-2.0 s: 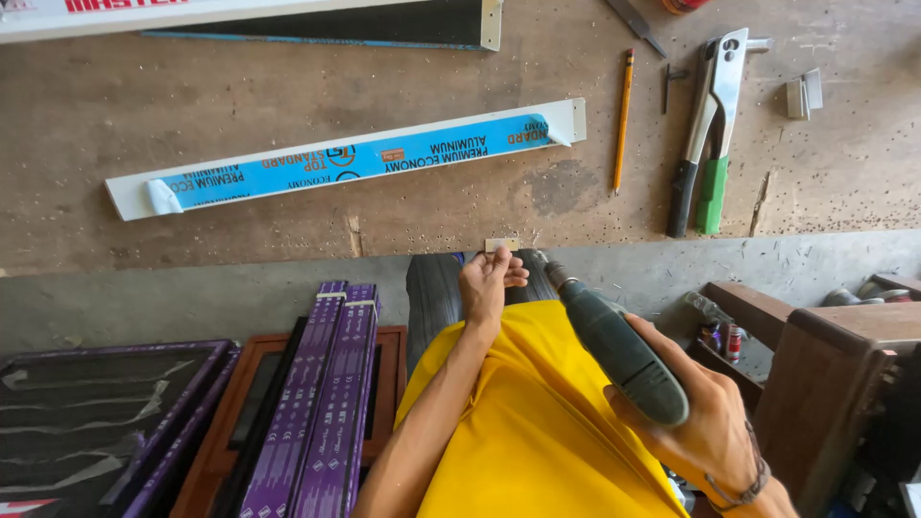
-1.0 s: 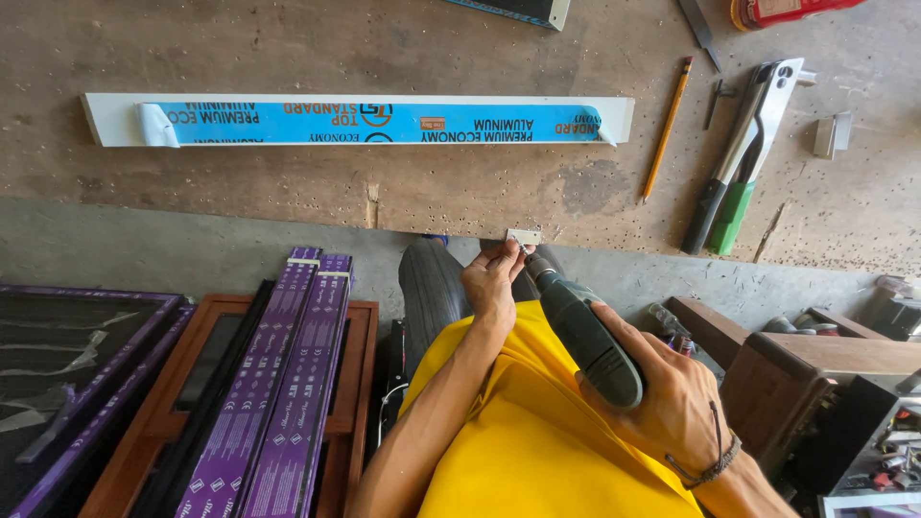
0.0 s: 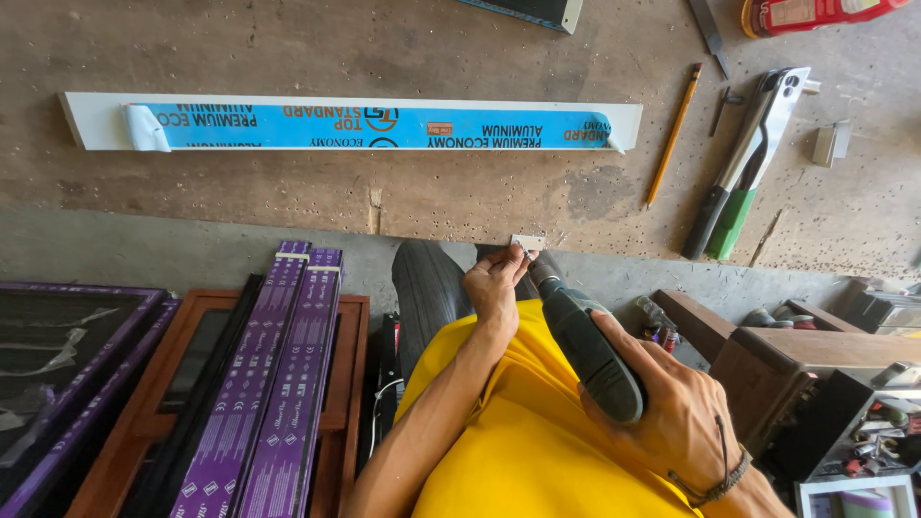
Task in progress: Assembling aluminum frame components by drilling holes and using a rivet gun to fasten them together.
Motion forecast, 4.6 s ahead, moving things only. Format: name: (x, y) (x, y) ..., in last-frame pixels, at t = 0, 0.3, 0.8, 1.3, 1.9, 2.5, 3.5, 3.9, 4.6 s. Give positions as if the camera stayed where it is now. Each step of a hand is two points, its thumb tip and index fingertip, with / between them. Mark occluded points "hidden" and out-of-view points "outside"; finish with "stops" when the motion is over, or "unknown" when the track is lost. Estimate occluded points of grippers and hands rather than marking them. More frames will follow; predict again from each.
dark green electric drill: (584, 342) (583, 341) (569, 330) (564, 323) (566, 320) (562, 329) stops
left hand: (520, 249)/(519, 245) (521, 248)/(519, 246) (539, 250)/(552, 258) (538, 254)/(552, 258) (544, 255)/(554, 260) (530, 260)/(552, 258) (532, 258)/(549, 261) (531, 260)/(554, 259) (528, 259)/(557, 252)
right hand: (589, 398)/(599, 313) (584, 393)/(595, 309) (576, 395)/(579, 297) (575, 387)/(578, 292) (577, 386)/(578, 291) (569, 395)/(578, 300) (561, 396)/(572, 304) (563, 392)/(571, 301) (564, 389)/(568, 295)

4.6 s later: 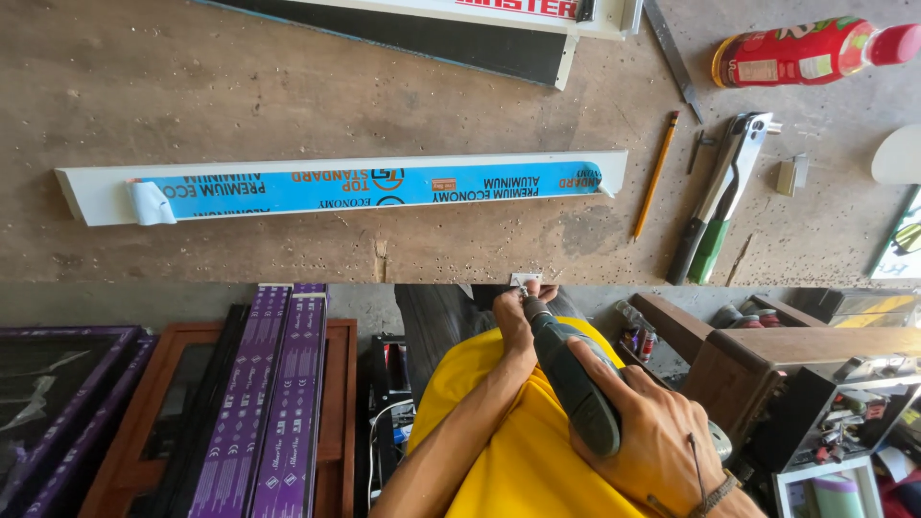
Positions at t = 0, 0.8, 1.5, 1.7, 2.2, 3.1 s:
dark green electric drill: (571, 374) (789, 423) (848, 226) (855, 223) (892, 249) (892, 249)
small white angle bracket: (525, 279) (520, 274) (440, 306) (378, 312) (659, 252) (718, 252)
white aluminum profile with blue film: (348, 184) (348, 184) (348, 184) (348, 184) (348, 184) (418, 196)
left hand: (526, 294)/(553, 285) (530, 273)/(533, 285) (451, 312)/(450, 307) (384, 316)/(382, 314) (653, 261)/(648, 273) (726, 293)/(780, 248)
right hand: (578, 430)/(574, 338) (837, 465)/(800, 393) (793, 248)/(865, 221) (797, 236)/(867, 220) (667, 253)/(664, 233) (728, 261)/(738, 215)

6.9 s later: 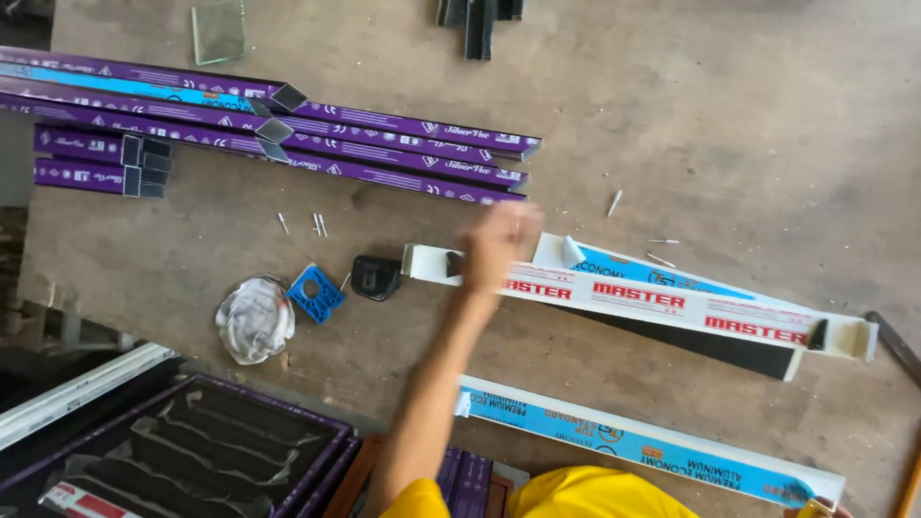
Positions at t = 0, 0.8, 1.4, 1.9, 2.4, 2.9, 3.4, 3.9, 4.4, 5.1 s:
small white angle bracket: hidden hidden (821, 503) (799, 482) (774, 460) (774, 474) (783, 460) (742, 411) (706, 399) (706, 399)
small bunch of white rivets: (309, 224) (315, 218) (324, 215) (326, 213) (596, 226) (657, 230) stops
left hand: (512, 216)/(516, 206) (312, 218)/(314, 214) (326, 220)/(328, 209) (331, 224)/(325, 207) (599, 228)/(616, 219) (565, 207)/(564, 209) (512, 212)/(514, 218) (646, 229)/(645, 227) (633, 228)/(635, 225) (774, 388)/(775, 388)

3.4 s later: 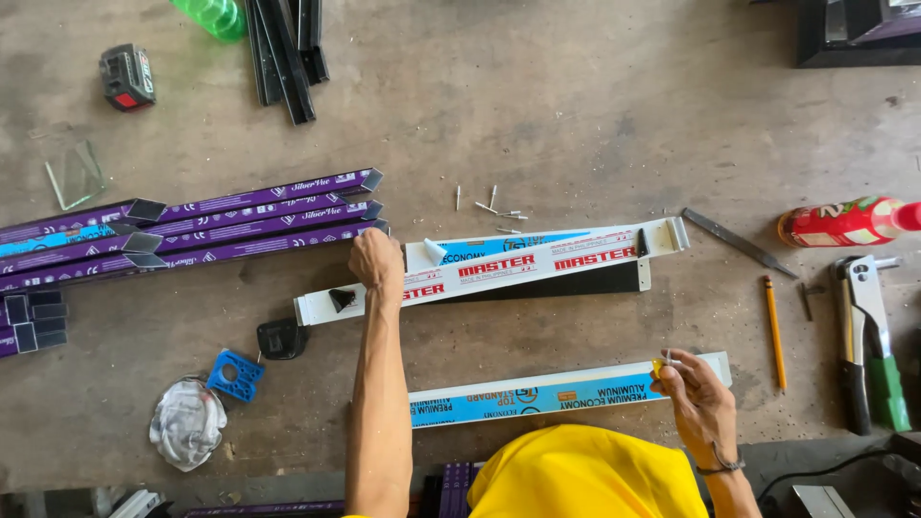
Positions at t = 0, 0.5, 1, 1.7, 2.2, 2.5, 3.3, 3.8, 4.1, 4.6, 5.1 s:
small white angle bracket: (663, 366) (621, 337) (591, 337) stops
rivet gun with green and black handles: (866, 338) (866, 338) (866, 338) (899, 351) outside (888, 435) (839, 402) (846, 406) (833, 395) (881, 367) (871, 359)
single white rivet: hidden hidden hidden hidden outside outside (809, 293) (822, 330) (803, 315) (893, 291) (897, 285)
left hand: (383, 242)/(387, 246) (490, 215)/(492, 214) (488, 219)/(491, 215) (607, 308)/(612, 307) outside outside (920, 384)/(784, 279) outside/(852, 338) outside/(798, 304) (634, 299)/(626, 279) (557, 205)/(552, 192)
right hand: (665, 373)/(666, 353) (624, 349)/(623, 330) (709, 356)/(716, 334) (882, 361)/(899, 361) outside/(864, 439) (901, 454)/(797, 438) (786, 443)/(793, 452) (798, 460)/(786, 450) (804, 430)/(789, 423) (831, 363)/(899, 350) (823, 352)/(892, 338)

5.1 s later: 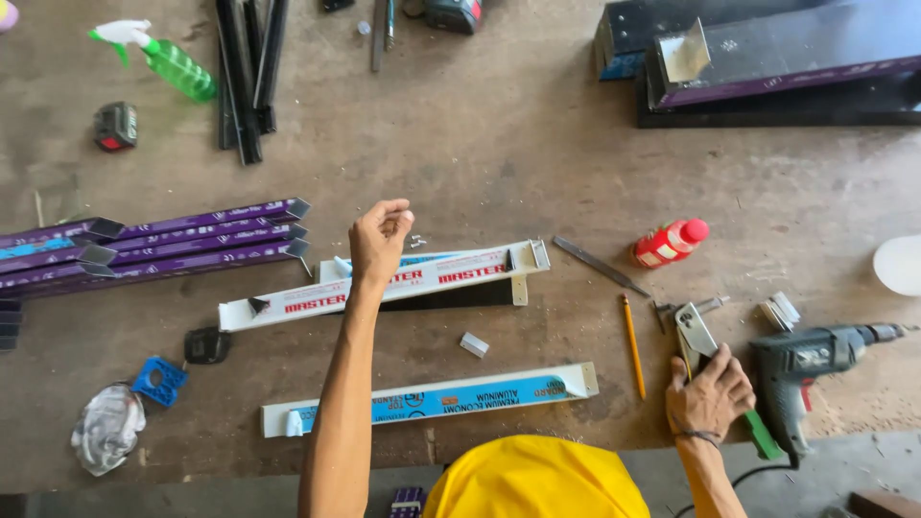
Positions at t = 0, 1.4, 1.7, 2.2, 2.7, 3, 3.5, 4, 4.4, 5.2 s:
small white angle bracket: (473, 344) (473, 344) (473, 344) (473, 344) (473, 344) (473, 344) (473, 344) (473, 344) (473, 344) (516, 342)
clear plastic bag of rivets: hidden (383, 142) (471, 167) (474, 174) (482, 176) (484, 175) (477, 173) (475, 172) (471, 173) (478, 188)
left hand: (409, 214)/(408, 205) (403, 158)/(392, 150) (474, 175)/(475, 171) (473, 204)/(467, 192) (478, 196)/(479, 197) (475, 179)/(478, 181) (470, 195)/(485, 184) (466, 184)/(474, 188) (464, 195)/(472, 195) (518, 359)/(515, 324)
right hand: (674, 361)/(725, 346) (676, 355)/(725, 342) (674, 354)/(724, 342) (677, 356)/(725, 343) (677, 357)/(726, 345) (678, 356)/(727, 344) (492, 210)/(488, 202) (491, 209)/(496, 214) (510, 211)/(501, 194) (631, 398)/(630, 384)

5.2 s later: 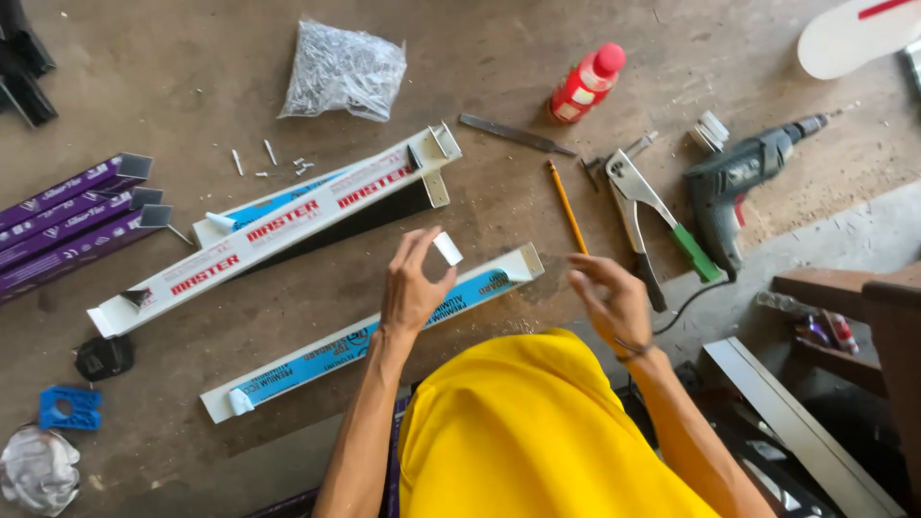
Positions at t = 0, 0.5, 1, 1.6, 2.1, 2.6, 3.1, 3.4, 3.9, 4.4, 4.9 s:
small white angle bracket: (448, 249) (604, 278) (559, 290) (559, 307) (574, 320) (552, 233) (559, 225) (563, 224) (600, 244) (636, 338) (642, 375)
white aluminum profile with blue film: (374, 334) (370, 335) (372, 339) (374, 349) (391, 357) (374, 308) (384, 294) (386, 294) (409, 306) (427, 352) (435, 377)
rivet gun with green and black handles: (648, 220) (648, 220) (648, 220) (648, 220) (648, 220) (664, 313) (605, 318) (603, 320) (611, 321) (639, 364) (648, 376)
single white rivet: (653, 135) (653, 135) (653, 135) (653, 135) (653, 135) (615, 243) (568, 253) (570, 253) hidden hidden hidden
left hand: (453, 267)/(439, 230) (502, 297)/(525, 246) (532, 318)/(562, 282) (530, 333)/(563, 316) (550, 332)/(584, 325) (519, 274)/(550, 235) (526, 260)/(558, 221) (529, 262)/(561, 226) (562, 286)/(624, 212) (603, 351)/(671, 354) (622, 377)/(673, 373)
right hand: (575, 272)/(572, 257) (613, 276)/(602, 268) (571, 279)/(558, 287) (577, 282)/(571, 255) (628, 250)/(669, 210) (638, 326)/(640, 323) (595, 336)/(601, 312) (598, 333)/(601, 310) (604, 328)/(605, 293) (632, 351)/(622, 320) (640, 363)/(626, 340)

